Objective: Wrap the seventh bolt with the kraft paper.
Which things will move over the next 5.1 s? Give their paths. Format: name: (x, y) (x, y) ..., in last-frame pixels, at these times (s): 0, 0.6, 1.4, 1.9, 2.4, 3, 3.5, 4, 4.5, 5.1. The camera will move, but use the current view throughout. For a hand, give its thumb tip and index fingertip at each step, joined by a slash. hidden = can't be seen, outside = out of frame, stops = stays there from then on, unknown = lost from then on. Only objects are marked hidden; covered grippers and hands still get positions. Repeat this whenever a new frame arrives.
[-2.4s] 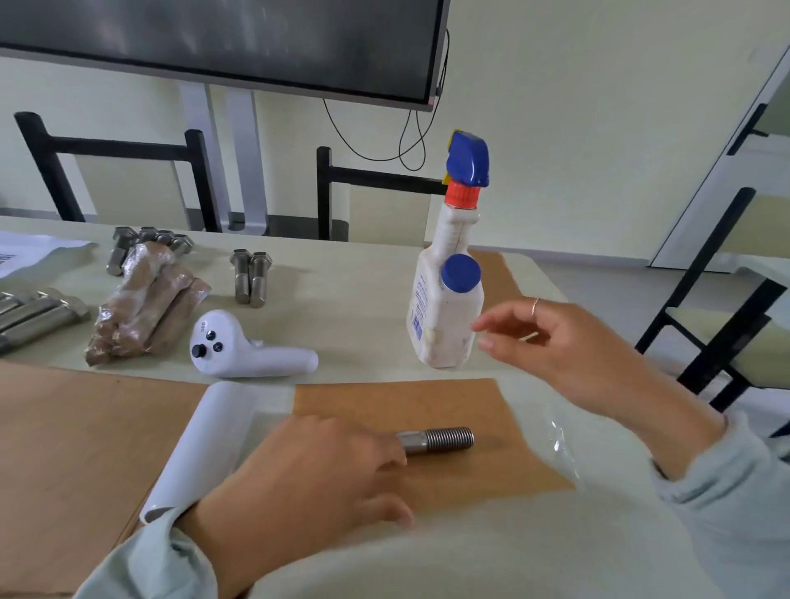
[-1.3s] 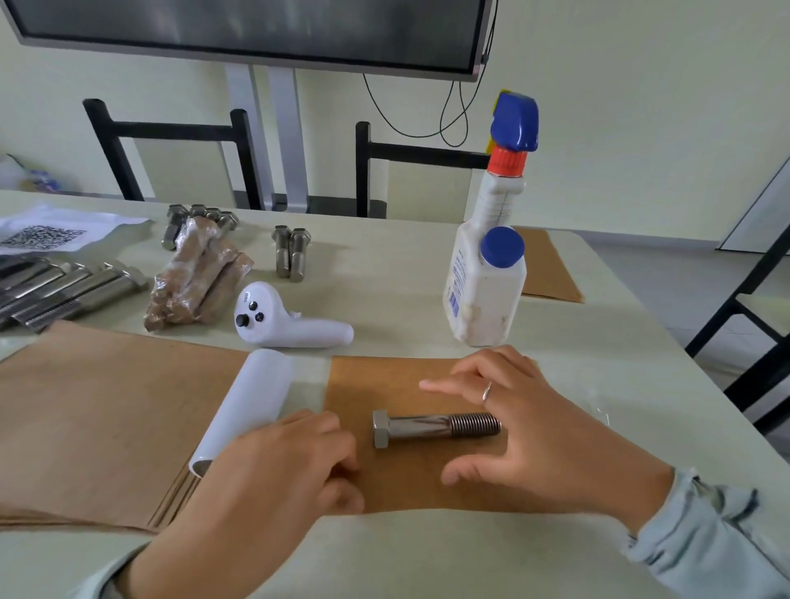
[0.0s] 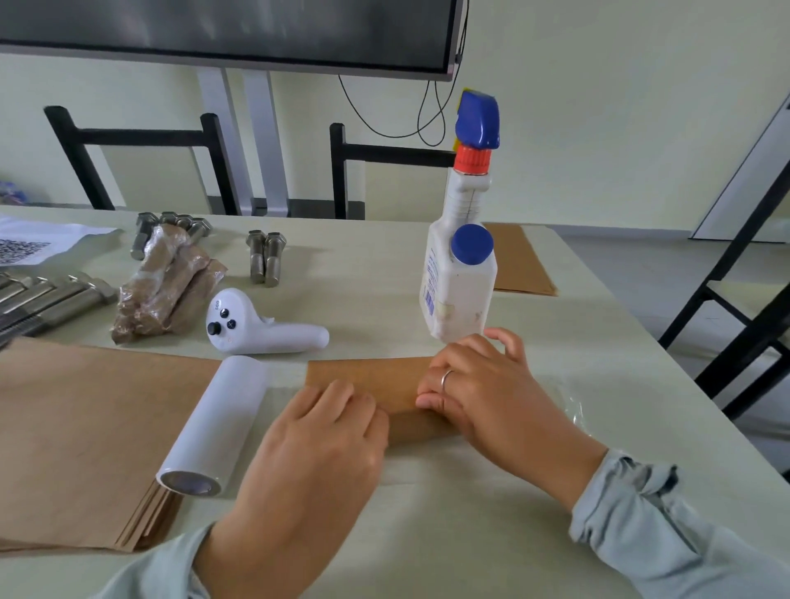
kraft paper wrapping sheet: (410, 401) (403, 397) (395, 399) (391, 393) (391, 396) (400, 404) (403, 423) (405, 437) (414, 430) (412, 406)
left hand: (366, 433)/(358, 446) (382, 425)/(367, 434) (358, 423)/(355, 442) (360, 433)/(359, 457) (358, 423)/(359, 449) (352, 425)/(354, 451) (371, 442)/(372, 364) (329, 543)/(345, 483) (412, 420)/(414, 385) (402, 394)/(414, 373)
right hand: (415, 399)/(423, 407) (415, 380)/(399, 335) (404, 374)/(387, 336) (407, 374)/(383, 337) (403, 377)/(372, 341) (409, 415)/(416, 402) (411, 411)/(402, 399) (444, 464)/(432, 460) (453, 470)/(397, 451) (401, 420)/(396, 377)

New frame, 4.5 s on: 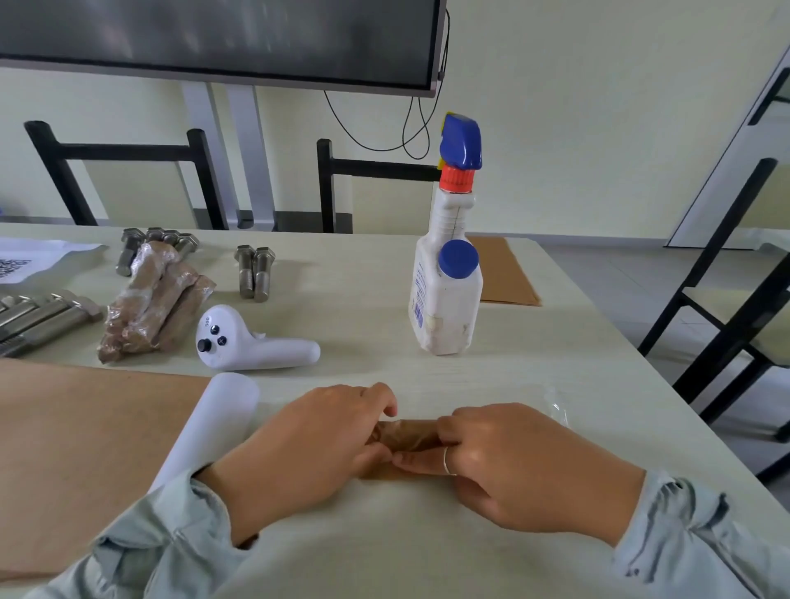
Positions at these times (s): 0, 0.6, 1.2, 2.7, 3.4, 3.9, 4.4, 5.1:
kraft paper wrapping sheet: (405, 442) (403, 418) (410, 414) (414, 436) (381, 433) (379, 436) (383, 434) (386, 436)
left hand: (403, 432)/(405, 397) (393, 407)/(404, 386) (373, 423)/(363, 434) (381, 480)/(387, 457) (337, 427)/(339, 410) (344, 405)/(351, 380) (349, 430)/(354, 428) (330, 402)/(362, 385)
right hand: (445, 481)/(389, 464) (393, 433)/(387, 390) (433, 412)/(439, 411) (447, 428)/(443, 419) (427, 409)/(402, 407) (421, 420)/(400, 415) (419, 418)/(397, 413) (420, 418)/(394, 410)

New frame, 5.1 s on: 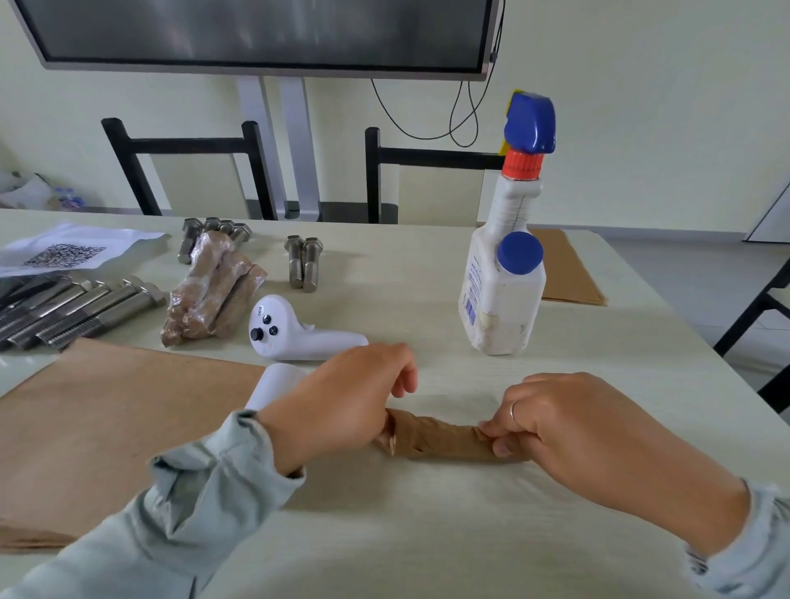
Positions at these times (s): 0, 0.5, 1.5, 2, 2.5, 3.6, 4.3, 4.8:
kraft paper wrapping sheet: (438, 440) (440, 442) (442, 435) (440, 435) (448, 436) (462, 432) stops
left hand: (381, 399)/(414, 384) (382, 394)/(391, 404) (388, 409)/(397, 417) (372, 400)/(381, 417) (364, 466)/(380, 396) (462, 534)/(450, 451) (460, 513)/(454, 442) (450, 472)/(455, 459)
right hand: (475, 423)/(447, 412) (487, 420)/(453, 418) (481, 419)/(461, 418) (489, 416)/(454, 411) (477, 419)/(454, 415) (554, 385)/(546, 390) (474, 380)/(471, 369) (492, 383)/(463, 360)

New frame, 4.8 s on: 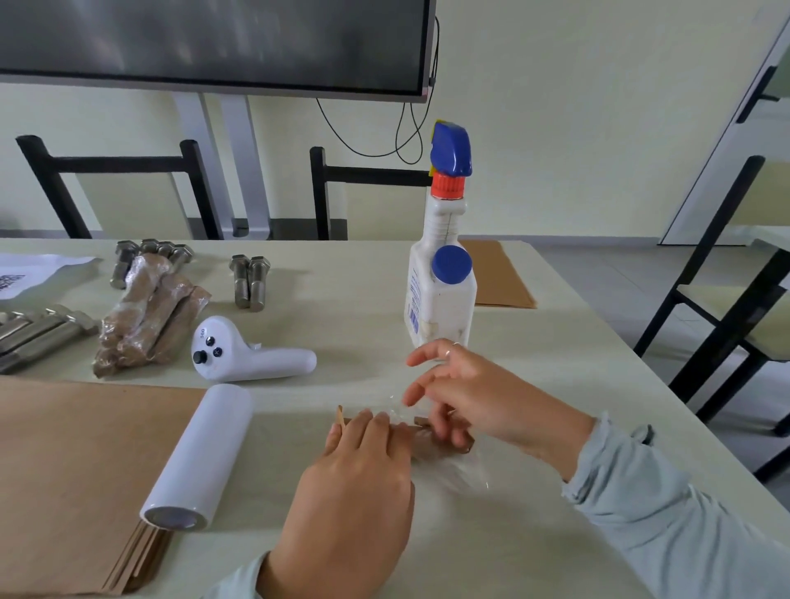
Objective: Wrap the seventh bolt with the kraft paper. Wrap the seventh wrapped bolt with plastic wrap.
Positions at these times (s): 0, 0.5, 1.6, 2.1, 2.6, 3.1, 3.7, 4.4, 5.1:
kraft paper wrapping sheet: (407, 436) (408, 431) (257, 419) (266, 450) (311, 469) (290, 457) (305, 450) (343, 443) (411, 322)
roll of plastic wrap: (199, 456) (199, 456) (191, 432) (207, 439) (239, 441) (358, 420) (400, 436) (407, 452) (440, 395)
left hand: (393, 472)/(401, 460) (383, 473)/(397, 463) (166, 414)/(176, 402) (201, 419)/(182, 380) (181, 450)/(185, 391) (233, 437)/(220, 423) (310, 449)/(286, 426) (331, 451)/(313, 455) (407, 336)/(419, 335)
right hand: (431, 385)/(403, 366) (454, 448)/(446, 429) (222, 430)/(221, 424) (245, 462)/(270, 466) (188, 408)/(227, 420) (303, 381)/(345, 305) (377, 379)/(371, 345) (350, 402)/(352, 414) (419, 344)/(401, 300)

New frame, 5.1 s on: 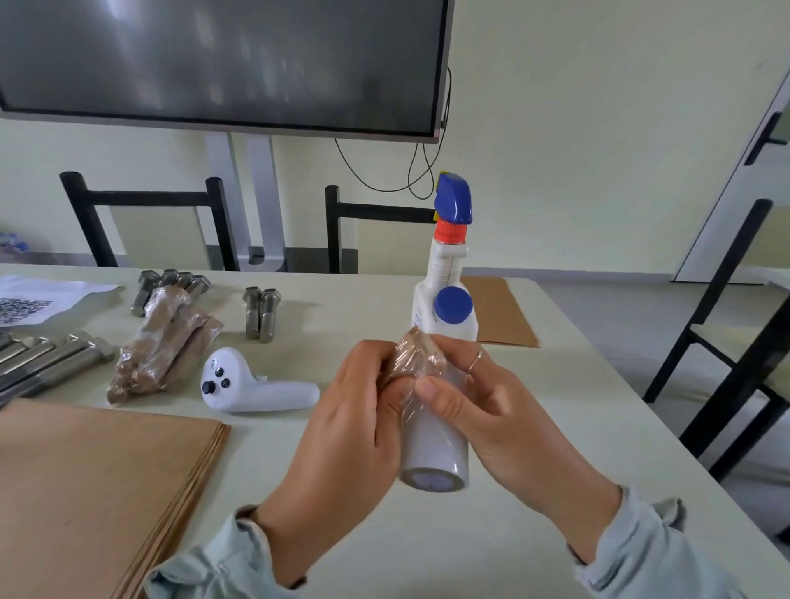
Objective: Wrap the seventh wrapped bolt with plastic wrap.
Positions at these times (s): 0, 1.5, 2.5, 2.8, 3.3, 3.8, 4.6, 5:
kraft paper wrapping sheet: (409, 364) (365, 420) (381, 448) (379, 447) (377, 452) (363, 440) (394, 437) (391, 429)
roll of plastic wrap: (433, 438) (430, 433) (428, 447) (423, 427) (416, 431) (409, 467) (443, 388) (424, 434)
left hand: (405, 377)/(415, 377) (359, 359)/(381, 387) (381, 372)/(426, 405) (390, 370)/(422, 394) (381, 370)/(419, 401) (347, 352)/(397, 396) (401, 398)/(417, 401) (384, 379)/(422, 381)
right hand: (415, 386)/(401, 342) (407, 383)/(383, 382) (402, 407)/(381, 394) (388, 400)/(417, 326) (396, 411)/(408, 343) (403, 407)/(379, 357) (412, 394)/(388, 359) (418, 385)/(423, 329)

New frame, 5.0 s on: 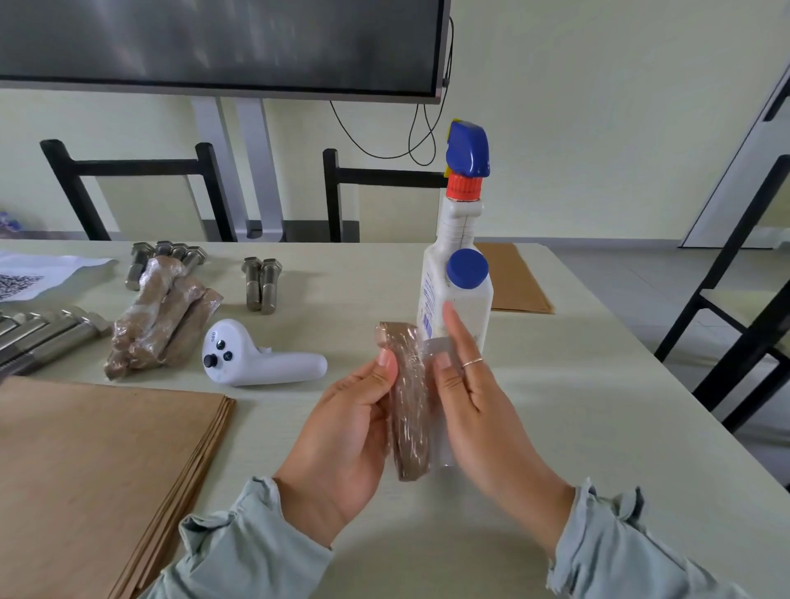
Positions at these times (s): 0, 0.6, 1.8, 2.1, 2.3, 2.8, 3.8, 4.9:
kraft paper wrapping sheet: (406, 401) (411, 403) (417, 393) (422, 385) (408, 387) (420, 386) (420, 392) (416, 399)
roll of plastic wrap: (442, 405) (446, 375) (449, 390) (457, 387) (445, 390) (448, 366) (455, 366) (447, 382)
left hand: (398, 348)/(438, 350) (415, 376)/(429, 369) (404, 363)/(432, 358) (435, 375)/(447, 344) (426, 386)/(431, 361) (420, 379)/(443, 364) (427, 388)/(443, 382) (426, 389)/(437, 368)
right hand: (435, 354)/(437, 295) (424, 356)/(444, 304) (428, 358)/(428, 327) (433, 351)/(457, 313) (450, 347)/(450, 312) (437, 347)/(445, 303) (437, 347)/(449, 313) (433, 353)/(440, 317)

